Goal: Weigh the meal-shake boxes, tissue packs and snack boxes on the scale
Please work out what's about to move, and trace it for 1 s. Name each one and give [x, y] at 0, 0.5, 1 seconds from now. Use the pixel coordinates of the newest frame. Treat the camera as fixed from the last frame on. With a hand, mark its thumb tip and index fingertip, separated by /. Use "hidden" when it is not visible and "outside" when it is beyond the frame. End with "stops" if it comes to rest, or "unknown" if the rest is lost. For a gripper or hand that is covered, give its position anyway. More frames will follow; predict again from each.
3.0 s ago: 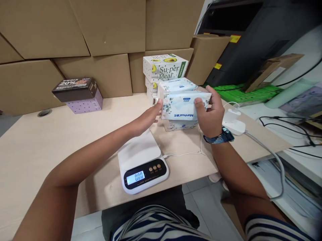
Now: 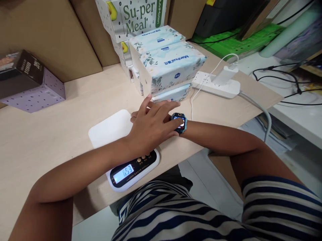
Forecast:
left hand: [180, 131]/[182, 123] [204, 147]/[204, 119] [166, 165]/[167, 111]

